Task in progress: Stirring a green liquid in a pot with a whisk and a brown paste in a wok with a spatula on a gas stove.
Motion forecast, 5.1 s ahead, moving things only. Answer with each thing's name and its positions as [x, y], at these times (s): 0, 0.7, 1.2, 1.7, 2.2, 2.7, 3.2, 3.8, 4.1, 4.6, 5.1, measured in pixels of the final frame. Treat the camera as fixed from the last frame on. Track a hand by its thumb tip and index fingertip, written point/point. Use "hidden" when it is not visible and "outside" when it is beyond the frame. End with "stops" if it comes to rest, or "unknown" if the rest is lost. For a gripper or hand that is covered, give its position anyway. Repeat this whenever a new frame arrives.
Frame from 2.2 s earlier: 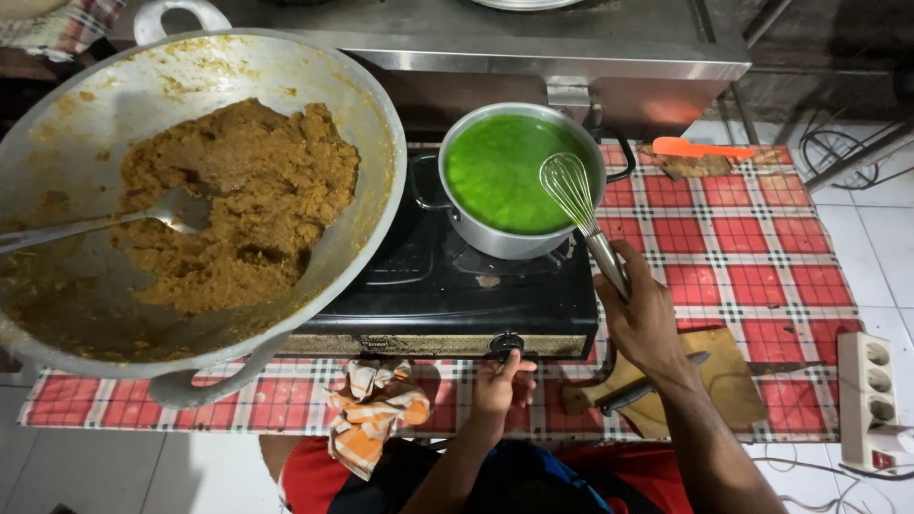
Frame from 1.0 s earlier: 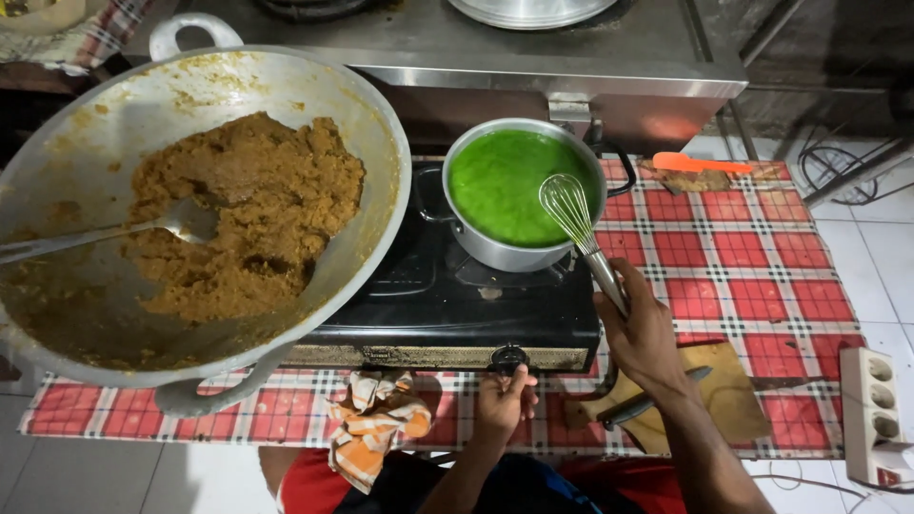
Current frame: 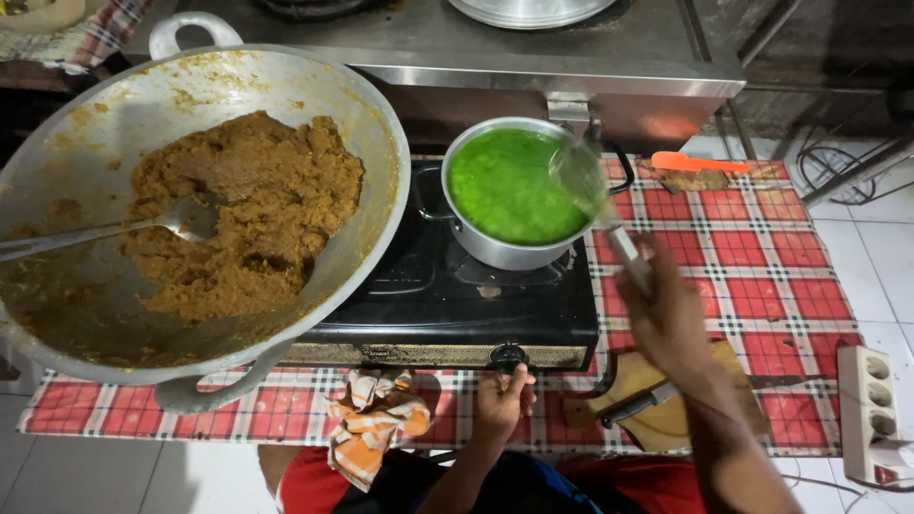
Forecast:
metal wire whisk: [607, 218] [595, 232] [590, 224] [598, 227] [601, 231] [596, 235] [572, 249] [543, 291] [539, 298] [538, 298] [526, 313]
black stove knob: [508, 358] [508, 358] [508, 358] [508, 358] [507, 356] [508, 352] [508, 338] stops
left hand: [524, 368]/[535, 385] [522, 366]/[537, 384] [526, 370]/[537, 389] [524, 369]/[538, 390] [522, 363]/[536, 387] [521, 360]/[511, 381] [510, 396]/[503, 398] [470, 486]/[455, 483] outside outside outside
right hand: [623, 276]/[624, 246] [605, 289]/[607, 259] [602, 279]/[604, 253] [609, 285]/[613, 254] [611, 288]/[620, 252] [601, 290]/[612, 259] [583, 302]/[592, 264] [547, 348]/[546, 335] [541, 353]/[539, 329] [536, 366]/[543, 320] [528, 385]/[533, 335]

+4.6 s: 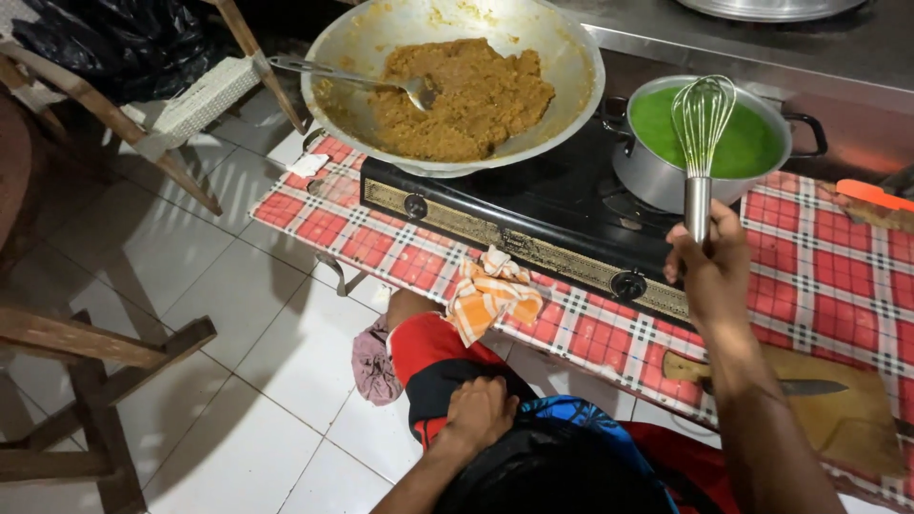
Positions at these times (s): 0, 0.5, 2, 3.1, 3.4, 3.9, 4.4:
metal wire whisk: [698, 170] [687, 171] [779, 133] outside [821, 88] [828, 85] [834, 70]
left hand: [517, 398]/[500, 394] [515, 405]/[498, 399] [642, 280]/[635, 281] [653, 210]/[647, 226] [667, 185]/[653, 210] [598, 216]/[604, 199] [614, 218]/[596, 245]
right hand: [675, 228]/[692, 200] [665, 235]/[682, 203] [773, 197]/[805, 155] outside [808, 137]/[809, 137] [812, 128]/[810, 128] [812, 113]/[822, 107]

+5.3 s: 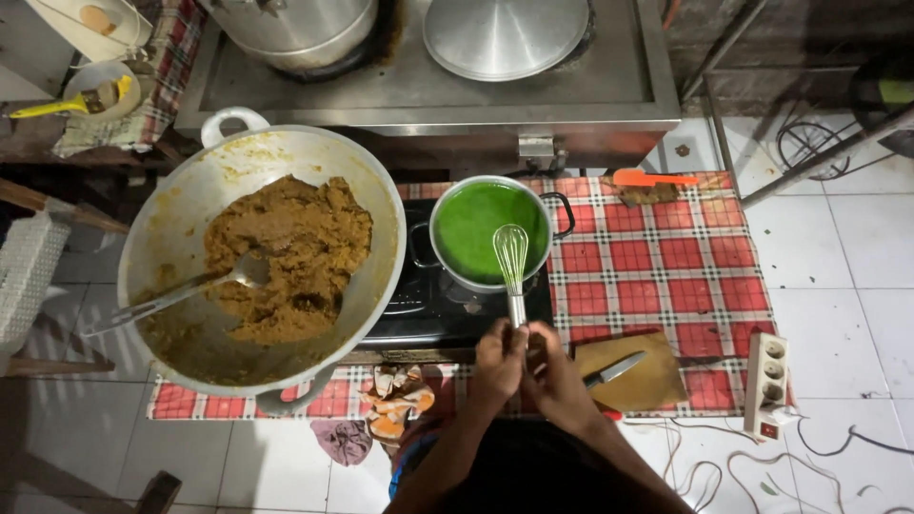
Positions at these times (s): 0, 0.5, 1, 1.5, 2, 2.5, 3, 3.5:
metal wire whisk: [514, 287] [467, 264] [469, 259] [474, 256] [473, 251] [457, 236] [455, 257] [472, 263]
left hand: [523, 328]/[524, 330] [459, 285]/[453, 285] [458, 284]/[454, 269] [456, 282]/[448, 263] [451, 272]/[434, 258] [434, 249]/[431, 261] [424, 305]/[440, 309] [456, 315]/[475, 319]
right hand: [518, 368]/[523, 327] [606, 402]/[607, 388] [668, 443]/[668, 430] [679, 448]/[682, 439] [658, 447]/[658, 441] [642, 435]/[643, 429] [586, 402]/[585, 400] [565, 407]/[563, 406]

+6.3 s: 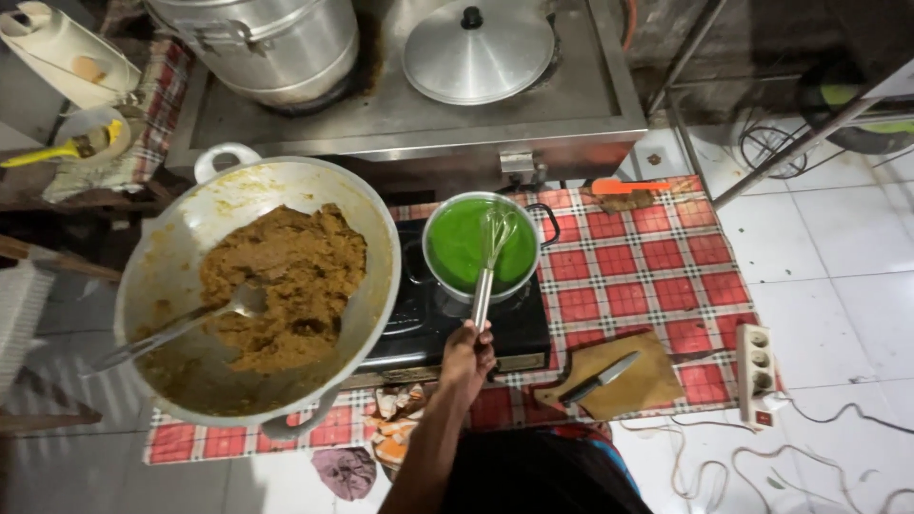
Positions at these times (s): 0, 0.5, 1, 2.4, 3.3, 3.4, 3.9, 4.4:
left hand: [472, 320]/[491, 326] [474, 323]/[493, 328] [474, 321]/[492, 326] [477, 323]/[492, 329] [487, 329]/[502, 332] [490, 330]/[505, 332] [499, 330]/[513, 336] [509, 330]/[510, 335]

